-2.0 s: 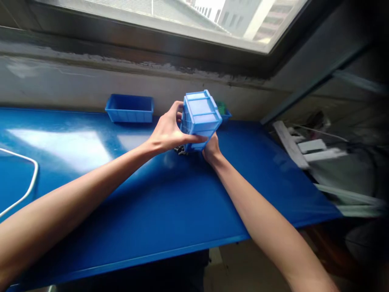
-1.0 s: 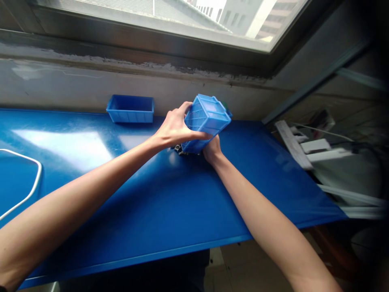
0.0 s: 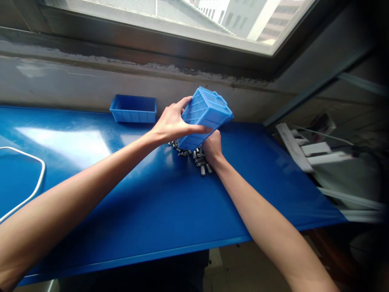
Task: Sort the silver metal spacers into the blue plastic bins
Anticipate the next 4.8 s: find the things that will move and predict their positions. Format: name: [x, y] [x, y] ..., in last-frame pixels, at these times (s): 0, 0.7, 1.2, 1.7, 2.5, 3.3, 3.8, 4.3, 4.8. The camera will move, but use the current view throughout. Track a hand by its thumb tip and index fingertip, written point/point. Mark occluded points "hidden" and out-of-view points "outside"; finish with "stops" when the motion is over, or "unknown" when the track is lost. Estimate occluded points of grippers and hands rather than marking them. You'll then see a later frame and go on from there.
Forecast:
blue plastic bin: [204, 118] [192, 109] [142, 100] [144, 92] [175, 107] [181, 104] stops
blue plastic bin: [229, 118] [229, 118] [229, 118] [229, 118] [229, 118] [227, 117] [236, 105] hidden [181, 116]
pile of green plastic packets: [227, 111] [227, 111] [227, 111] [227, 111] [227, 111] [227, 110] [236, 99] hidden [195, 118]
left hand: [208, 130]/[199, 100] [203, 124]/[197, 94] [155, 111]/[150, 101] [161, 111]/[157, 101] [159, 124]/[158, 107] [177, 129]/[179, 118] [192, 140]/[186, 114] unknown
right hand: [197, 126]/[195, 134] [190, 134]/[188, 138] [193, 125]/[189, 125] [184, 118]/[182, 115] [192, 116]/[187, 114] [202, 127]/[199, 121] [198, 127]/[192, 126] [164, 116]/[158, 95] [216, 117]/[197, 114]

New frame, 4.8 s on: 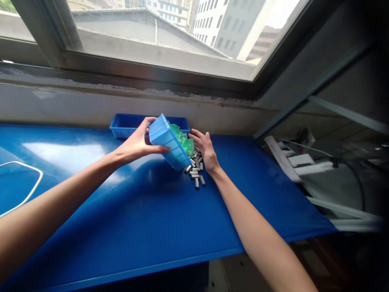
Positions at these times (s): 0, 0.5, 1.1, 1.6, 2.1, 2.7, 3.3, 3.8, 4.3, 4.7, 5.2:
blue plastic bin: [170, 144] [173, 141] [173, 136] [146, 131] [162, 138] [174, 119] [214, 133] [205, 129] stops
pile of green plastic packets: [183, 141] [191, 154] [181, 163] [181, 163] [181, 163] [181, 163] [183, 164] [185, 163] [178, 158] stops
left hand: [170, 149]/[160, 121] [173, 144]/[168, 112] [176, 141]/[170, 108] [150, 122]/[152, 116] [171, 136]/[164, 114] [177, 116]/[164, 97] [193, 153]/[186, 142] [186, 148]/[180, 138] [175, 158]/[170, 143] [176, 164]/[178, 144] [172, 160]/[175, 148]
right hand: [206, 134]/[190, 130] [201, 136]/[186, 133] [203, 134]/[187, 134] [201, 134]/[194, 140] [192, 137]/[186, 142] [193, 140]/[187, 135] [222, 143]/[221, 138] [211, 137]/[209, 125] [187, 155]/[188, 148] [190, 137]/[188, 138] [189, 140]/[187, 142]

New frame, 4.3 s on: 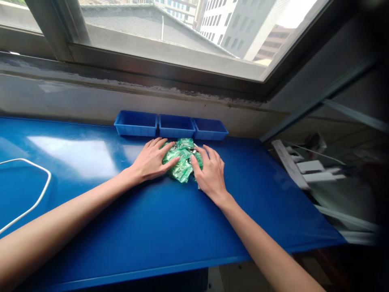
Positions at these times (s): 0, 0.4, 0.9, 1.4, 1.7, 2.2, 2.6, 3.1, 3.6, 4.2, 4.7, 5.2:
small green plastic packet: hidden hidden hidden hidden hidden hidden [202, 162] [204, 156] [201, 144] [210, 133] [203, 129] [203, 129]
left hand: [178, 159]/[174, 143] [179, 165]/[183, 145] [175, 160]/[179, 148] [168, 150]/[163, 157] [169, 152]/[163, 159] [170, 153]/[163, 160] [170, 153]/[163, 160] [183, 146]/[178, 151] [205, 149]/[195, 141] [191, 138]/[188, 140] [185, 147]/[187, 140] [195, 148]/[194, 145]
right hand: [191, 156]/[192, 149] [195, 137]/[193, 139] [194, 141]/[191, 143] [195, 143]/[199, 153] [188, 150]/[203, 163] [191, 147]/[200, 157] [192, 161]/[197, 146] [201, 148]/[203, 145] [205, 143]/[206, 141] [214, 135]/[216, 136] [203, 143]/[209, 148] [207, 151]/[214, 156]

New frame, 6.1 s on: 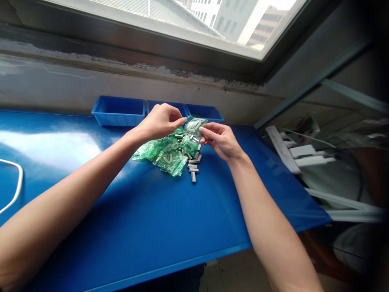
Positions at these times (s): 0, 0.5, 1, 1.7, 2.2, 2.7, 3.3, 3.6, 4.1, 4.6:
small green plastic packet: [195, 127] [197, 116] hidden hidden hidden hidden hidden hidden hidden hidden
small green plastic packet: hidden [177, 133] [179, 128] [186, 126] [201, 111] [197, 117] hidden hidden hidden hidden
small green plastic packet: hidden hidden hidden hidden hidden [175, 139] [189, 127] [187, 128] [202, 114] [197, 116]
left hand: [186, 121]/[182, 126] [173, 136]/[178, 128] [180, 126]/[183, 122] [187, 121]/[185, 120] [178, 126]/[180, 124] [175, 133]/[183, 129] [188, 119]/[190, 115] [186, 122]/[186, 118] [177, 129]/[179, 126] [159, 133]/[162, 128]
right hand: [200, 129]/[202, 128] [199, 122]/[200, 121] [198, 124]/[197, 124] [190, 130]/[191, 132] [205, 117]/[210, 116] [205, 124]/[204, 121] [192, 125]/[191, 126] [192, 128]/[193, 130] [205, 120]/[208, 119] [199, 124]/[198, 125]

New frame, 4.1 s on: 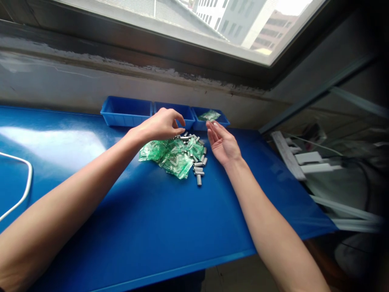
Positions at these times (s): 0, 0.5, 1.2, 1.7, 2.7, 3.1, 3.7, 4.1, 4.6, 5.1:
small green plastic packet: hidden [159, 142] [171, 127] [192, 128] [208, 117] hidden hidden hidden hidden hidden
small green plastic packet: hidden hidden hidden hidden [152, 142] [193, 131] [196, 125] [209, 116] hidden hidden
small green plastic packet: hidden hidden hidden hidden hidden hidden [148, 145] [147, 146] [146, 142] [190, 127]
left hand: [184, 131]/[186, 127] [166, 134]/[168, 129] [170, 128]/[179, 123] [195, 123]/[196, 119] [160, 140]/[166, 125] [198, 128]/[191, 122] [183, 130]/[179, 128] [154, 149]/[165, 133] [158, 137]/[164, 131] [190, 120]/[187, 118]
right hand: [212, 123]/[216, 121] [206, 126]/[205, 127] [207, 126]/[204, 129] [200, 129]/[199, 133] [212, 126]/[208, 124] [199, 131]/[197, 137] [203, 126]/[205, 131] [208, 126]/[208, 125] [209, 125]/[207, 126] [202, 127]/[198, 130]

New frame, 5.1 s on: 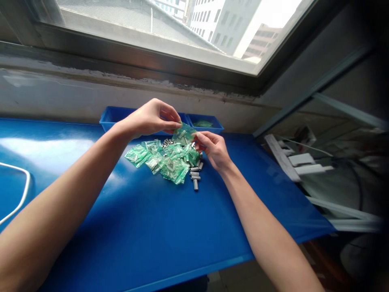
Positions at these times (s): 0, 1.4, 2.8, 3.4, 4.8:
small green plastic packet: [184, 134] [202, 123] hidden hidden hidden
small green plastic packet: [137, 156] [138, 155] [202, 123] hidden hidden
small green plastic packet: hidden hidden [151, 150] hidden [202, 121]
left hand: [184, 128]/[181, 126] [141, 156]/[158, 138] [156, 150]/[165, 141] unknown
right hand: [196, 134]/[193, 136] [202, 134]/[199, 131] [204, 131]/[207, 127] [204, 131]/[202, 131] [202, 129]/[201, 132]

